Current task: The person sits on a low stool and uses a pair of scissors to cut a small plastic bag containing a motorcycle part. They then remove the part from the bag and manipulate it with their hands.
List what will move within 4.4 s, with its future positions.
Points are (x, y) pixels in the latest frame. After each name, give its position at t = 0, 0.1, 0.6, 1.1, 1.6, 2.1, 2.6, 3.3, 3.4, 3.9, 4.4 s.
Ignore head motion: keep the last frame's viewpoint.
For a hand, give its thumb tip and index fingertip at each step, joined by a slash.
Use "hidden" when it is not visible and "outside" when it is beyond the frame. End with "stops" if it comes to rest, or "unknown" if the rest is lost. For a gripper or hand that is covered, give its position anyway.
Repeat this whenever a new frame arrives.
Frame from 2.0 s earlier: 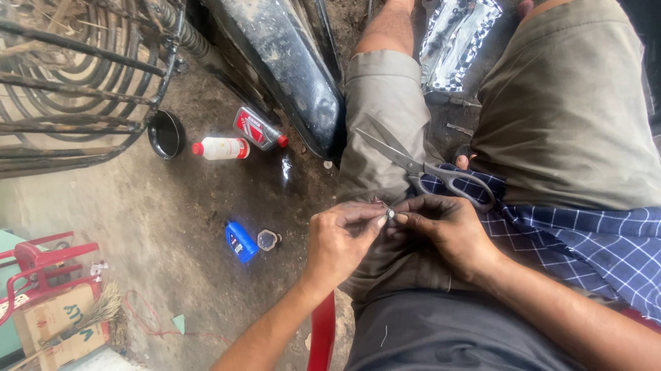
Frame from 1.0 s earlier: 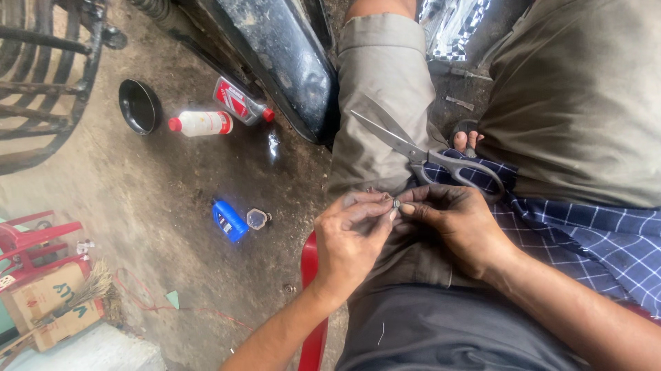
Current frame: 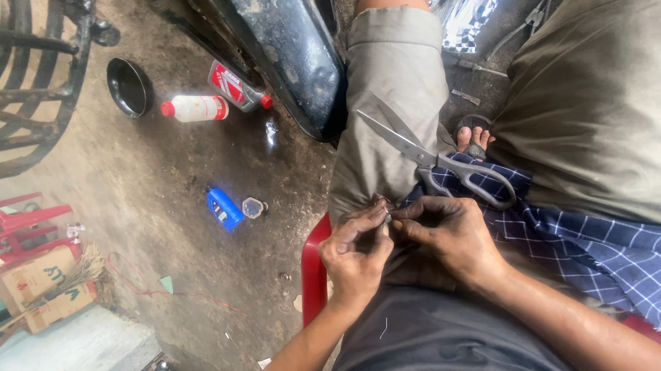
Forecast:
small clear plastic bag: (383, 206) (384, 206) (382, 206) (376, 208) (383, 215) (384, 220) (381, 217) (370, 215) (371, 215) (378, 216) (373, 206)
small brass motorcycle part: (387, 217) (387, 218) (387, 216) (381, 217) (386, 222) (387, 229) (385, 229) (375, 227) (376, 226) hidden hidden
left hand: (387, 227)/(385, 214) (386, 228)/(386, 218) (384, 226)/(384, 223) (380, 225)/(378, 219) (385, 229)/(384, 218) (385, 236)/(383, 228) (386, 234)/(380, 223) (372, 228)/(369, 221) (374, 231)/(371, 223) (380, 234)/(382, 231) (373, 220)/(376, 218)
right hand: (394, 223)/(396, 224) (393, 223)/(397, 224) (390, 222)/(395, 224) (386, 221)/(385, 216) (382, 226)/(384, 216) (395, 232)/(392, 223) (392, 233)/(389, 226) (386, 229)/(377, 222) (390, 231)/(380, 221) (397, 234)/(384, 227) (389, 227)/(382, 218)

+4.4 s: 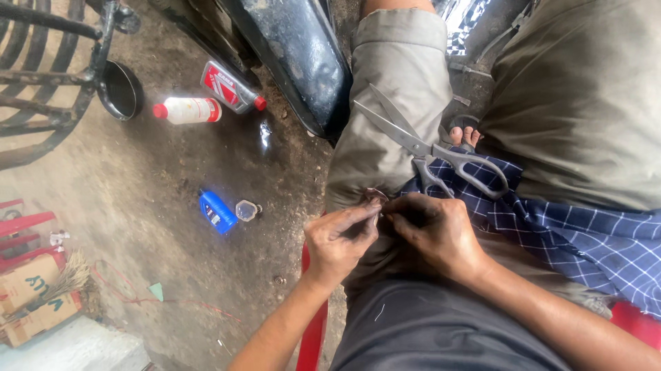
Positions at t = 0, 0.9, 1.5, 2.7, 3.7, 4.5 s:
small clear plastic bag: (376, 199) (414, 276) (400, 343) outside outside outside
small brass motorcycle part: hidden (408, 268) (420, 327) outside outside outside
left hand: (377, 213)/(380, 210) (403, 280)/(396, 273) outside/(399, 348) outside outside outside
right hand: (391, 220)/(384, 212) (395, 288)/(400, 251) (428, 308)/(418, 307) outside/(425, 351) outside/(422, 349) (407, 367)/(428, 347)

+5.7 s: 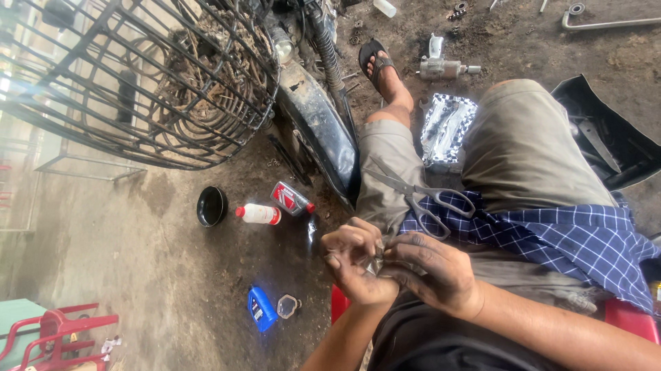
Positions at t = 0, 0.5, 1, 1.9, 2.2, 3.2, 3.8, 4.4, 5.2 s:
small clear plastic bag: (375, 263) (375, 265) (373, 267) (383, 264) (386, 257) (386, 259) (386, 250) (372, 245) (385, 223)
small brass motorcycle part: (378, 258) (379, 258) (377, 264) (385, 264) (391, 257) (386, 255) (387, 252) (380, 252) (384, 233)
left hand: (334, 259)/(360, 248) (321, 279)/(348, 256) (327, 268)/(355, 260) (334, 273)/(357, 252) (324, 237)/(348, 223) (332, 216)/(379, 209) (383, 293)/(386, 269) (360, 301)/(375, 255) (358, 204)/(381, 203)
right hand: (390, 276)/(393, 252) (388, 283)/(389, 262) (393, 277)/(389, 267) (403, 278)/(395, 261) (408, 251)/(398, 236) (398, 254)/(399, 259) (390, 249)/(401, 253) (386, 254)/(385, 252) (385, 241)/(384, 234)

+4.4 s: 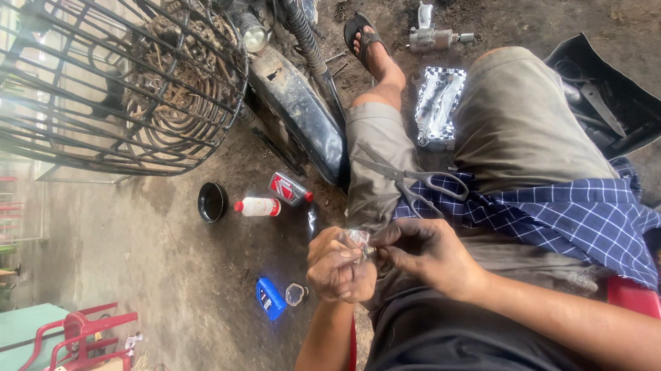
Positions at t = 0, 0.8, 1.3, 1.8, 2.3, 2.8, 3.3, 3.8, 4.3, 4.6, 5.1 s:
grey-handled scissors: (404, 176) (404, 176) (406, 182) (362, 250) (375, 241) (385, 219) (386, 222) (394, 222) (391, 219) stops
small clear plastic bag: (358, 243) (373, 219) (331, 251) (308, 262) (317, 255) (336, 229) (331, 232) (310, 229) (326, 229) (310, 218) (314, 216)
small brass motorcycle part: (368, 250) (372, 229) (321, 248) hidden hidden hidden hidden hidden hidden (311, 226) (309, 216)
left hand: (345, 305)/(363, 253) (343, 201)/(368, 197) (289, 217)/(309, 210) (260, 225)/(270, 216) (269, 222)/(285, 211) (323, 222)/(324, 218) (314, 231)/(321, 224) (322, 237)/(323, 250) (305, 229)/(314, 217) (305, 226)/(292, 216) (306, 224)/(300, 211)
right hand: (375, 251)/(374, 248) (374, 236)/(373, 229) (433, 219)/(423, 172) (384, 281)/(371, 231) (411, 260)/(380, 222) (400, 242)/(390, 205) (420, 239)/(393, 205) (433, 230)/(399, 202) (412, 233)/(395, 202) (404, 244)/(391, 210) (401, 248)/(389, 212)

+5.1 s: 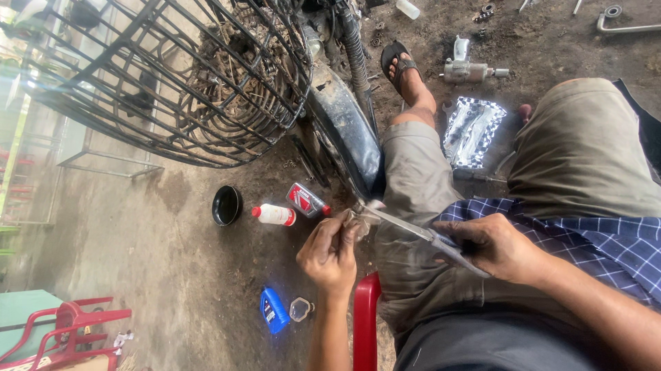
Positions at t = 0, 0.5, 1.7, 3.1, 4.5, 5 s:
grey-handled scissors: (431, 237) (474, 255) (455, 259) stops
small clear plastic bag: (362, 220) (345, 208) (417, 234) (435, 233) (441, 236) (432, 227)
small brass motorcycle part: (357, 220) (342, 213) (426, 239) (442, 233) (440, 231) (437, 231)
left hand: (355, 227)/(348, 214) (339, 222)/(330, 214) (418, 244)/(414, 235) (445, 247)/(440, 238) (433, 241)/(422, 230) (428, 238)/(425, 234)
right hand: (442, 264)/(431, 226) (478, 276)/(452, 233) (440, 244)/(430, 231) (453, 232)/(454, 223) (459, 220)/(452, 220) (450, 236)/(448, 224)

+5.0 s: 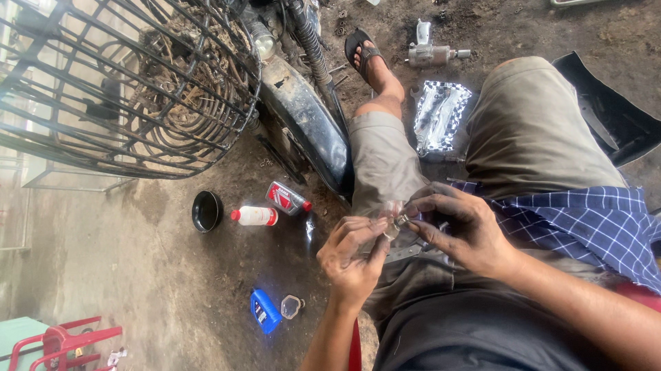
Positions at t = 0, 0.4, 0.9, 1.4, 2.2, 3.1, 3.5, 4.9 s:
small clear plastic bag: (393, 220) (387, 211) (390, 212) (392, 215) (396, 234) (387, 247) (383, 251) (405, 164)
small brass motorcycle part: (398, 224) (399, 220) (399, 222) (400, 226) (404, 226) (404, 239) (394, 239) (420, 161)
left hand: (390, 232)/(386, 228) (391, 226)/(389, 229) (387, 223)/(393, 229) (388, 229)/(396, 231) (389, 234)/(393, 225) (389, 224)/(378, 200) (376, 228)/(364, 202) (394, 151)/(381, 135)
right hand: (410, 227)/(408, 215) (411, 223)/(404, 217) (406, 230)/(406, 230) (408, 231)/(409, 231) (408, 222)/(409, 226) (394, 252)/(386, 233) (393, 238)/(390, 236) (424, 166)/(422, 160)

